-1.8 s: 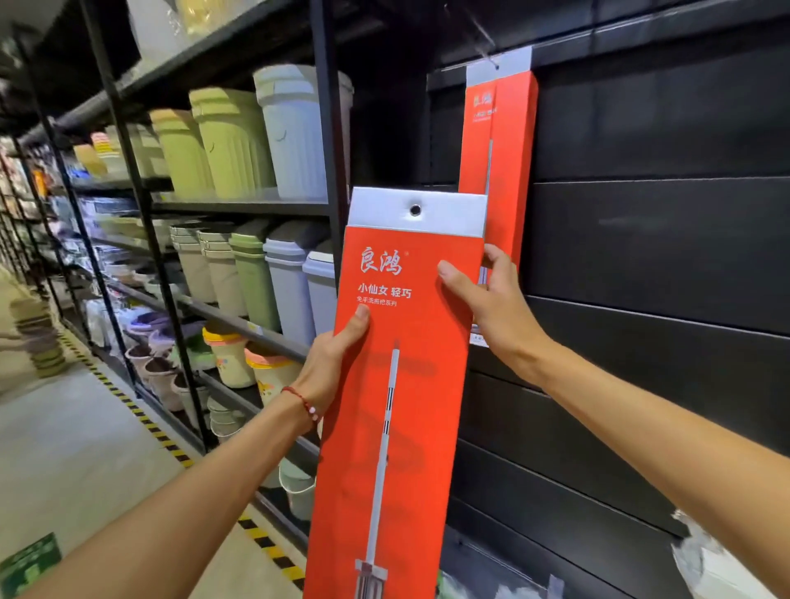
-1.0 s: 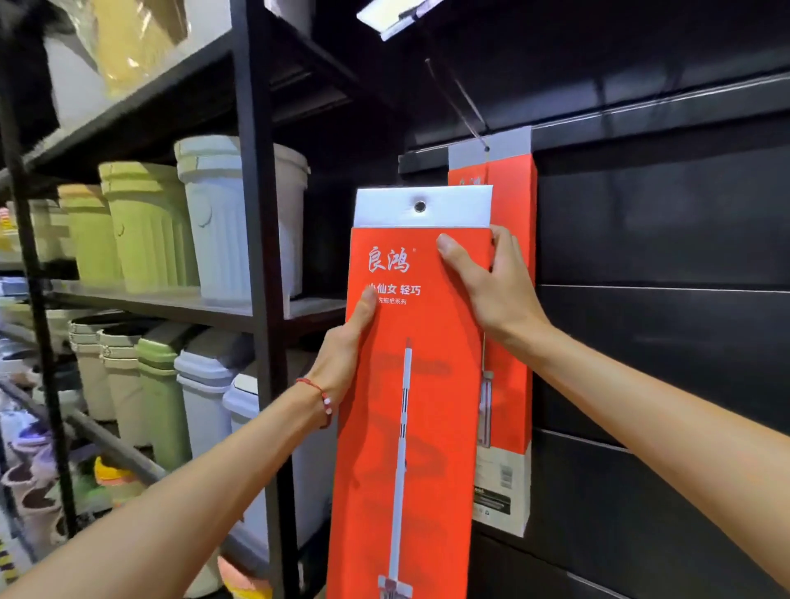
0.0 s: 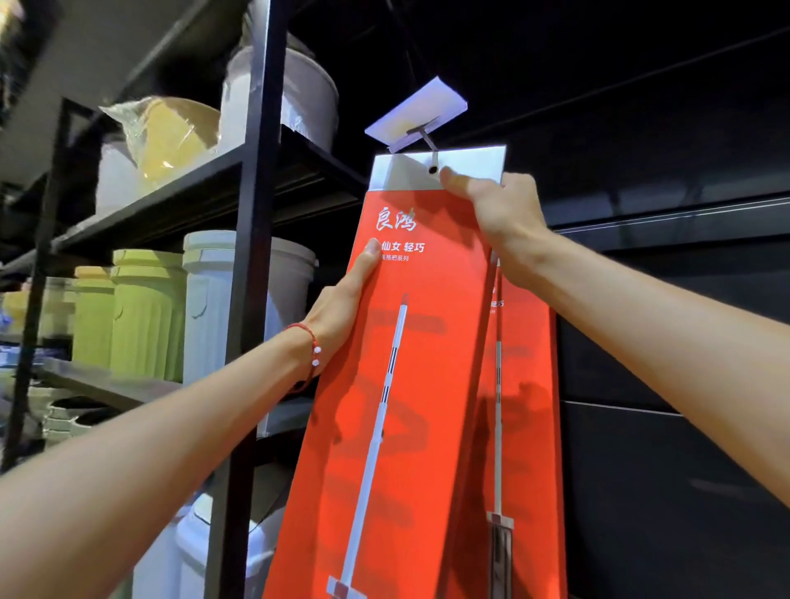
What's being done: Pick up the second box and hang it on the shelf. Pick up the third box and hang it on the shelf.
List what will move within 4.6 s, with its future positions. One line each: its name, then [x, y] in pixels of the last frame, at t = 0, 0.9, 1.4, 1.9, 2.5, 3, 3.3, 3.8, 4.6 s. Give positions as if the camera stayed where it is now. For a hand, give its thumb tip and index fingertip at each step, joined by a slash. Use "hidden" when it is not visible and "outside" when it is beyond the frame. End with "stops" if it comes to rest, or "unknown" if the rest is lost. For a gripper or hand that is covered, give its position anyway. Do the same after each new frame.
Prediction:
long red mop box: [385, 408] [457, 426] [497, 431] [493, 426] [489, 439] [482, 466] [495, 473] [495, 473] hidden
left hand: [386, 240]/[405, 286] [424, 288]/[411, 345] [479, 378]/[479, 385] [484, 440]/[477, 427] [471, 538]/[441, 457] outside outside unknown
right hand: [434, 172]/[438, 193] [469, 299]/[514, 275] [508, 391]/[554, 354] [506, 437]/[551, 400] [537, 547]/[534, 483] outside outside unknown

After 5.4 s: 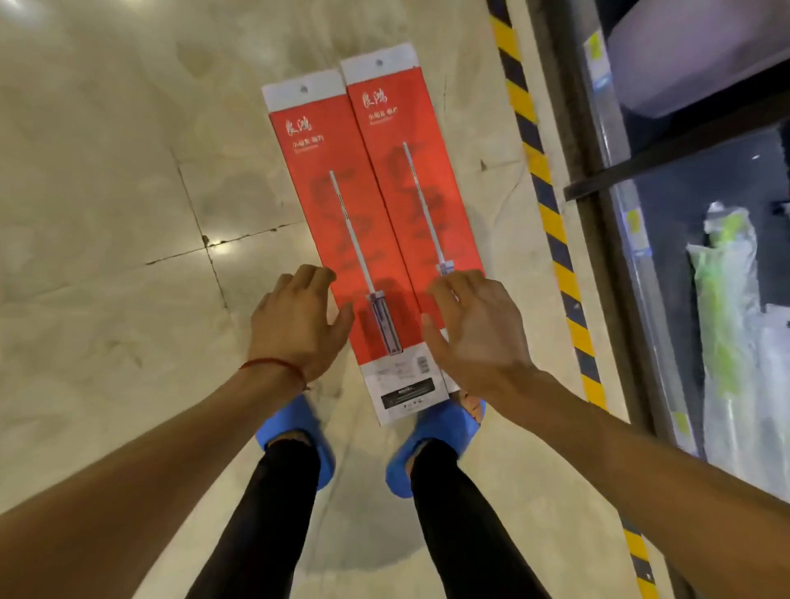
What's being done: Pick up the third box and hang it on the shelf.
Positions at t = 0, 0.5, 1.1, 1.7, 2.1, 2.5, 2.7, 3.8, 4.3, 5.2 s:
long red mop box: [354, 247] [359, 244] [345, 254] [344, 278] [380, 269] [491, 284] [677, 373] hidden hidden hidden
left hand: [353, 300]/[330, 275] [369, 285]/[335, 273] [350, 291]/[326, 275] [338, 329]/[321, 300] [342, 208]/[340, 209] [752, 158]/[541, 181] unknown
right hand: [435, 316]/[438, 300] [401, 297]/[406, 272] [370, 285]/[385, 263] [358, 333]/[363, 297] [410, 383]/[417, 310] [598, 554]/[571, 382] unknown

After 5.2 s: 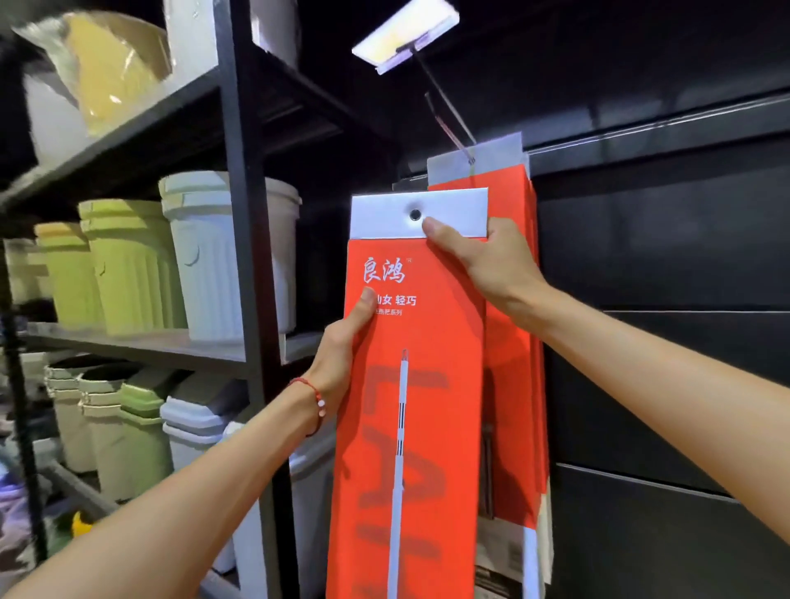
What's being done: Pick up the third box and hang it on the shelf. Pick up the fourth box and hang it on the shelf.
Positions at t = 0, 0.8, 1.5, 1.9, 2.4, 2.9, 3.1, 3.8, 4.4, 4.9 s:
long red mop box: [405, 445] [405, 333] [434, 337] [461, 338] [461, 335] [460, 341] [462, 338] [461, 356] [493, 398] [493, 398]
left hand: [379, 290]/[408, 314] [386, 175]/[417, 204] [416, 197]/[419, 255] [428, 230]/[446, 254] [441, 310]/[450, 317] [446, 339]/[447, 349] [455, 363]/[449, 363] [435, 480]/[421, 433] outside outside
right hand: [427, 223]/[431, 241] [431, 94]/[430, 119] [459, 163]/[483, 160] [472, 248]/[515, 225] [469, 282]/[506, 257] [473, 347]/[512, 317] [472, 367]/[522, 325] [516, 500]/[528, 432] outside outside

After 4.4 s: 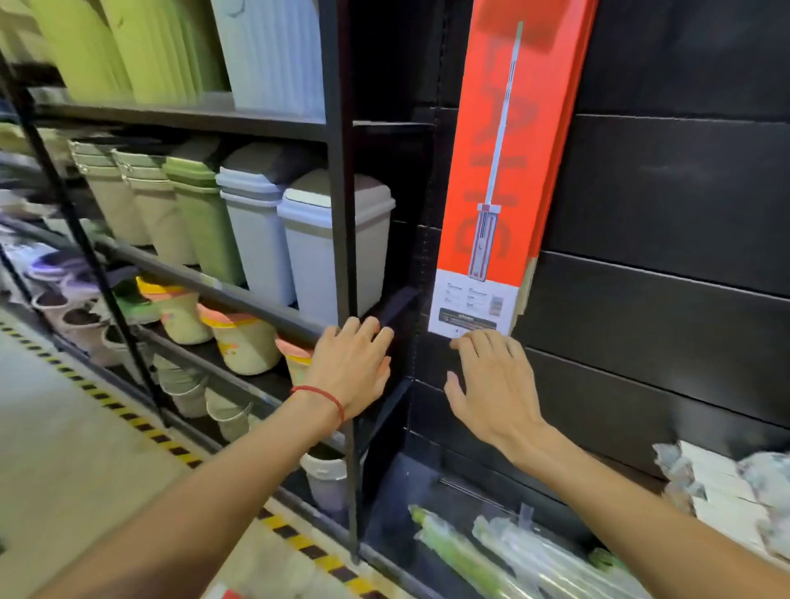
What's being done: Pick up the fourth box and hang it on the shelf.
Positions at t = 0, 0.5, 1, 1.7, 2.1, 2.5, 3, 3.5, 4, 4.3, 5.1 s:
long red mop box: hidden outside outside outside outside outside outside outside outside outside [331, 594]
left hand: [390, 354]/[386, 334] [271, 531]/[265, 504] outside outside outside outside outside outside outside outside [278, 440]/[303, 421]
right hand: [454, 374]/[461, 355] [333, 499]/[339, 479] [269, 591]/[276, 576] outside outside outside outside outside outside outside [380, 480]/[411, 405]

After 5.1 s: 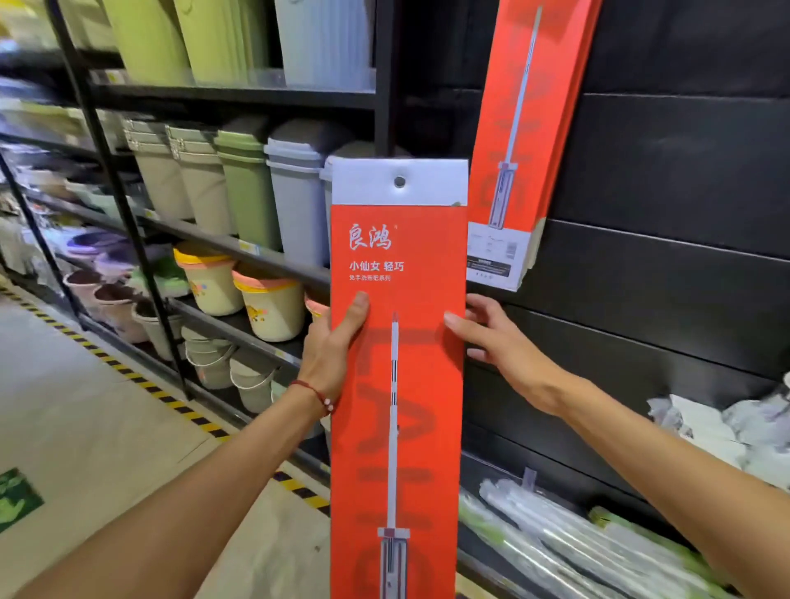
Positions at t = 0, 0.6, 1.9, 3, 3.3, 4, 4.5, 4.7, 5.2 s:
long red mop box: [396, 420] [385, 315] [489, 131] [502, 67] [504, 64] [504, 68] [507, 78] [511, 76] [519, 82]
left hand: [366, 293]/[373, 299] [389, 212]/[408, 235] outside/[518, 21] outside outside outside outside outside [516, 23]/[516, 35]
right hand: [444, 312]/[454, 292] [465, 131]/[496, 141] outside outside outside outside outside outside [538, 43]/[582, 22]

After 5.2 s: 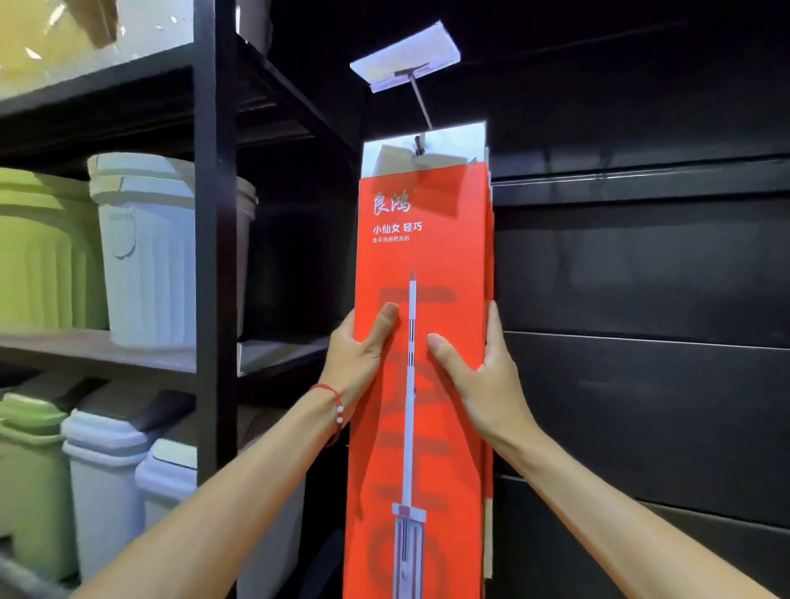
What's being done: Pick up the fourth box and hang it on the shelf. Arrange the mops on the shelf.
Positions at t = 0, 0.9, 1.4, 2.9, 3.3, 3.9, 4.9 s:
long red mop box: [413, 389] [464, 413] [456, 400] [496, 424] [522, 465] [536, 518] hidden
left hand: [397, 304]/[401, 309] [469, 455]/[415, 391] [465, 464]/[404, 409] [485, 554]/[431, 482] outside/[472, 578] outside outside
right hand: [430, 334]/[482, 294] [490, 475]/[501, 429] [488, 489]/[482, 455] [514, 586]/[494, 535] outside outside outside

